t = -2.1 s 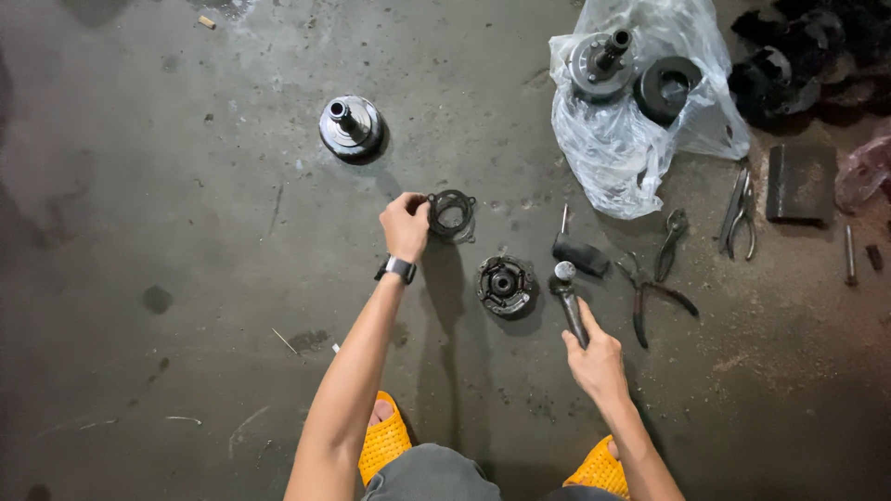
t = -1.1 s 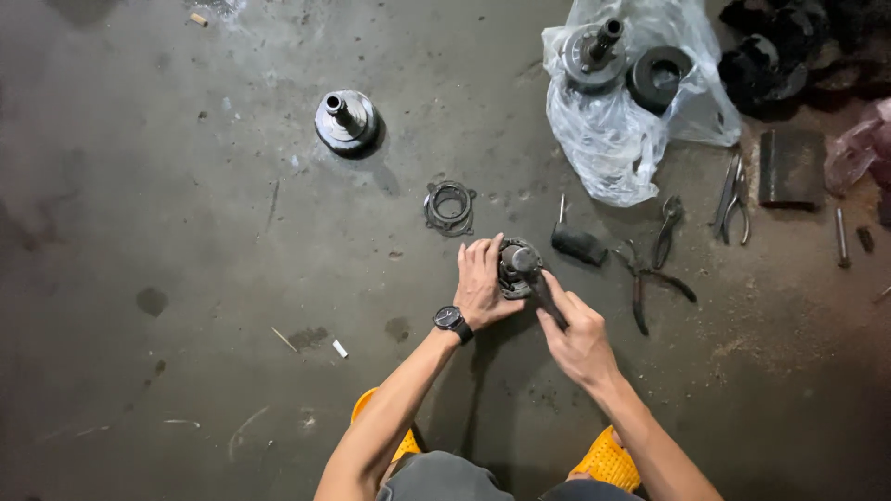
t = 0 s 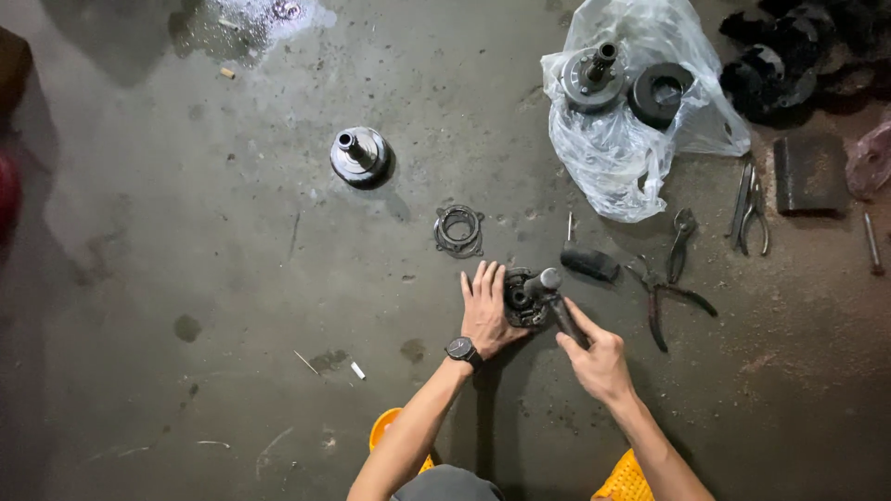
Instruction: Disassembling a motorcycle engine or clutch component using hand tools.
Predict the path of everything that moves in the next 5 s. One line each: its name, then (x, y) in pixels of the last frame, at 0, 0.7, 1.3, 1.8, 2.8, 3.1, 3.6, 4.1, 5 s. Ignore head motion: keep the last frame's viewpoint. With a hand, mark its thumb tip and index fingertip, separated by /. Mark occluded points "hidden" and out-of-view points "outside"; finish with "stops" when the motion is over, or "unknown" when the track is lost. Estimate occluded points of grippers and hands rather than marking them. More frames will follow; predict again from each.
hammer: (557, 306) (536, 310) (593, 300) (592, 343) (735, 302) stops
clutch base plate with hub: (523, 298) (521, 293) (524, 285) (533, 289) (506, 279) (506, 278) (512, 293) (525, 284) (516, 288)
left hand: (533, 333)/(502, 267) (531, 324)/(501, 263) (525, 319)/(496, 249) (522, 326)/(532, 259) (493, 300)/(469, 270) (491, 293)/(476, 277) (499, 299)/(487, 289) (510, 292)/(502, 287) (502, 276)/(502, 276)
right hand: (564, 337)/(571, 297) (543, 339)/(544, 295) (591, 329)/(604, 290) (592, 372)/(605, 340) (624, 284)/(625, 271) (512, 269)/(516, 240) (528, 298)/(532, 279) (541, 287)/(542, 272) (533, 285)/(530, 285)

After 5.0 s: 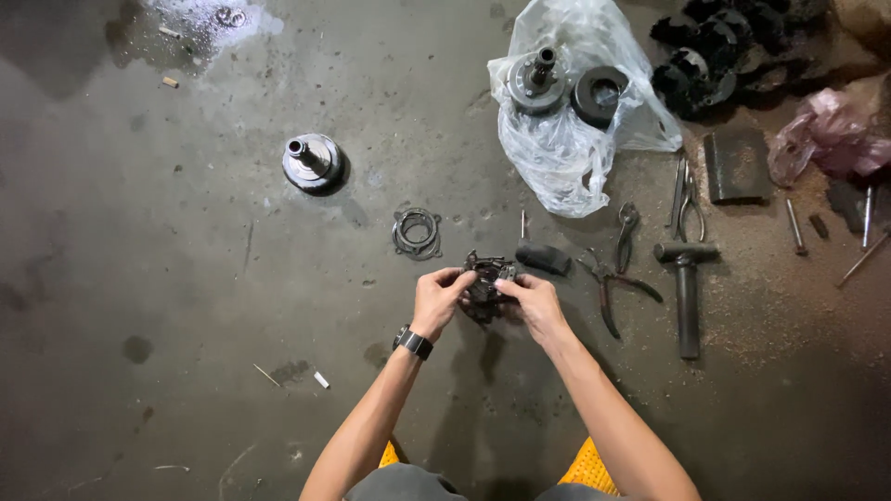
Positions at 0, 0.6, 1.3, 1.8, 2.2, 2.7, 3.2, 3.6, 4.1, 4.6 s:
clutch base plate with hub: (486, 287) (483, 290) (501, 297) (480, 299) stops
thin metal rod: (675, 196) (675, 196) (675, 196) (675, 196) (675, 196) (675, 196) (682, 178) (712, 191) (670, 225) (605, 277)
curved clutch shoe: hidden hidden hidden hidden (434, 284) (443, 280) (455, 276) (454, 284) (448, 277) (443, 277)
left hand: (471, 275)/(471, 275) (470, 279)/(465, 274) (491, 282)/(493, 272) (476, 296)/(476, 291) (424, 280)/(433, 275) (440, 285)/(445, 273) (446, 282)/(453, 269) (448, 286)/(453, 274) (440, 279)/(449, 258) (439, 283)/(449, 259)
right hand: (502, 283)/(500, 283) (499, 288)/(499, 282) (520, 282)/(523, 260) (497, 287)/(496, 278) (487, 255)/(490, 248) (670, 247)/(671, 244) (667, 209)/(669, 217) (698, 217)/(709, 215) (686, 317)/(688, 313) (622, 247)/(621, 227)

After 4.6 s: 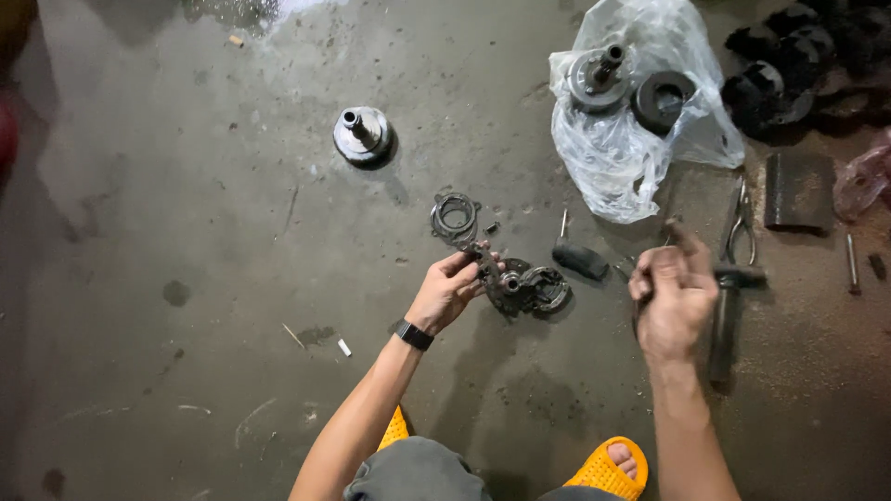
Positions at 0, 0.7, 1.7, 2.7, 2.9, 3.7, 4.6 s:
clutch base plate with hub: (511, 285) (511, 285) (511, 285) (538, 295) (517, 291) stops
thin metal rod: (651, 278) (537, 295) (580, 279) (607, 322) (599, 302) (550, 297) (573, 306)
curved clutch shoe: (479, 259) (480, 265) (454, 269) (448, 259) stops
curved clutch shoe: hidden hidden hidden hidden (538, 263) (493, 263) (485, 267)
left hand: (473, 265)/(485, 243) (478, 275)/(488, 254) (452, 278)/(451, 263) (540, 286)/(541, 276) (532, 279)/(533, 262) (491, 280)/(489, 267) (482, 277)/(490, 260)
right hand: (668, 252)/(670, 232) (532, 300)/(529, 286) (535, 260)/(546, 255) (585, 318)/(588, 311) (578, 297)/(571, 293) (525, 268)/(521, 272) (530, 297)/(529, 286)

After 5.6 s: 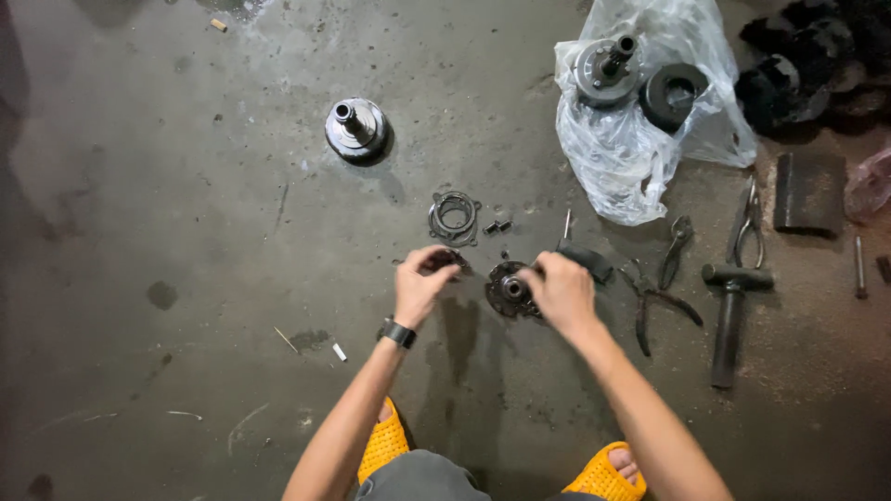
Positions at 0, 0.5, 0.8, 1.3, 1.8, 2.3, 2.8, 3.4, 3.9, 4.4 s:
thin metal rod: (584, 292) (590, 285) (599, 301) (611, 316) (585, 318) (555, 322) (564, 318) (577, 314) (580, 319) (579, 325)
curved clutch shoe: (548, 304) (548, 304) (548, 304) (544, 311) (529, 282) (519, 286) (466, 269) (490, 274) (500, 286) (483, 279)
left hand: (452, 269)/(446, 250) (440, 263)/(439, 240) (445, 267)/(441, 238) (491, 292)/(488, 283) (520, 290)/(523, 280) (508, 292)/(513, 280) (454, 271)/(460, 253) (481, 279)/(490, 258) (495, 298)/(501, 273) (491, 289)/(490, 268)
right hand: (519, 274)/(536, 273) (563, 278)/(562, 267) (574, 299)/(572, 287) (567, 323)/(556, 297) (530, 312)/(546, 294) (537, 279)/(532, 285) (532, 242)/(532, 240) (543, 308)/(535, 290) (528, 316)/(533, 305) (502, 321)/(529, 316)

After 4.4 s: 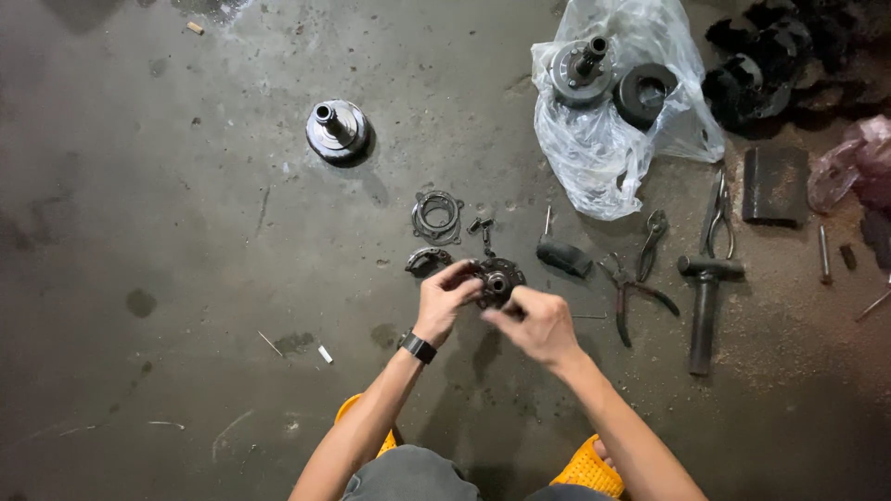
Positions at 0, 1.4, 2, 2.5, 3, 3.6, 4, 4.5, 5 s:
left hand: (478, 283)/(477, 262) (481, 302)/(479, 291) (496, 293)/(495, 284) (470, 285)/(472, 275) (486, 302)/(482, 287) (493, 305)/(490, 290) (489, 288)/(493, 278) (495, 285)/(498, 272) (402, 241)/(393, 224)
right hand: (489, 313)/(515, 307) (512, 290)/(516, 282) (503, 321)/(504, 313) (513, 280)/(519, 265) (502, 305)/(509, 300) (509, 294)/(520, 279) (504, 298)/(515, 291) (508, 289)/(527, 266) (491, 314)/(500, 294)

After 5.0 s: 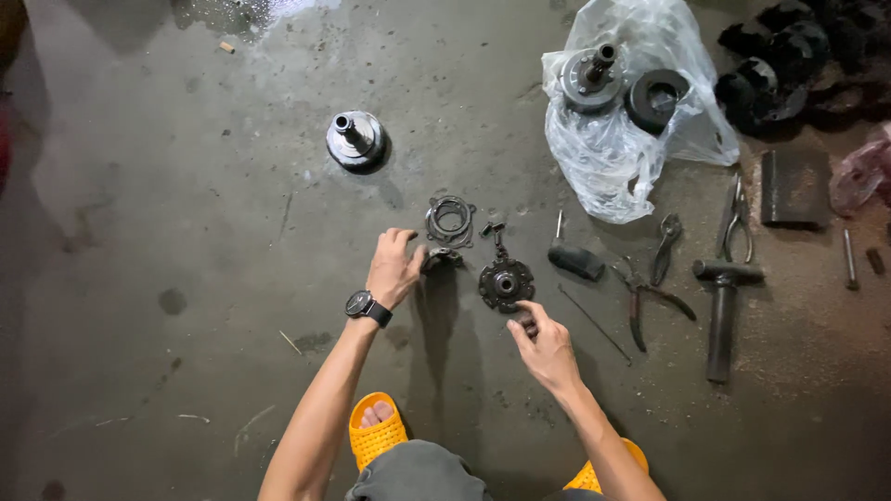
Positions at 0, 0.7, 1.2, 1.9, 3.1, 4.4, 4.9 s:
curved clutch shoe: (443, 259) (452, 260) (403, 241) (382, 251) hidden hidden hidden
curved clutch shoe: (441, 253) (450, 256) (404, 236) (380, 245) hidden hidden hidden
dark replacement clutch shoe: hidden hidden hidden hidden hidden outside (704, 216)
left hand: (422, 250)/(414, 233) (435, 257)/(437, 251) (395, 247)/(387, 239) (454, 246)/(451, 215) (511, 287)/(525, 275) unknown
right hand: (512, 323)/(520, 303) (500, 339)/(504, 322) (499, 340)/(502, 326) (495, 343)/(499, 328) (538, 297)/(546, 261) outside (700, 212)/(693, 205)

